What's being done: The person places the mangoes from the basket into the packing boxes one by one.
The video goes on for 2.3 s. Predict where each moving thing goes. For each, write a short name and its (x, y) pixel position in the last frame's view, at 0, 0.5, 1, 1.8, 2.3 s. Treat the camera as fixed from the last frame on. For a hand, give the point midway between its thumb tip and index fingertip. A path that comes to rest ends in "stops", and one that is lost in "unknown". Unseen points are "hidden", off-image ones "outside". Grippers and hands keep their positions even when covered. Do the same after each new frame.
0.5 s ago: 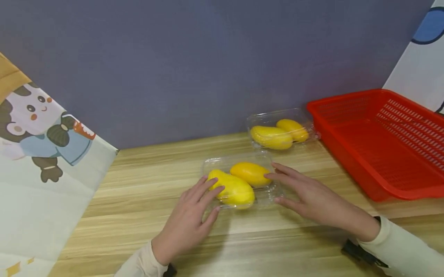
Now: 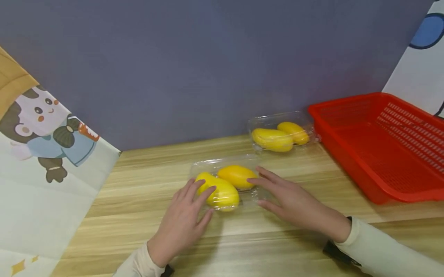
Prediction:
clear plastic box with two mangoes: (226, 185) (221, 180) (221, 163) (219, 148) hidden
left hand: (216, 201) (212, 192) (209, 173) (209, 155) unknown
right hand: (255, 193) (248, 187) (242, 170) (239, 151) unknown

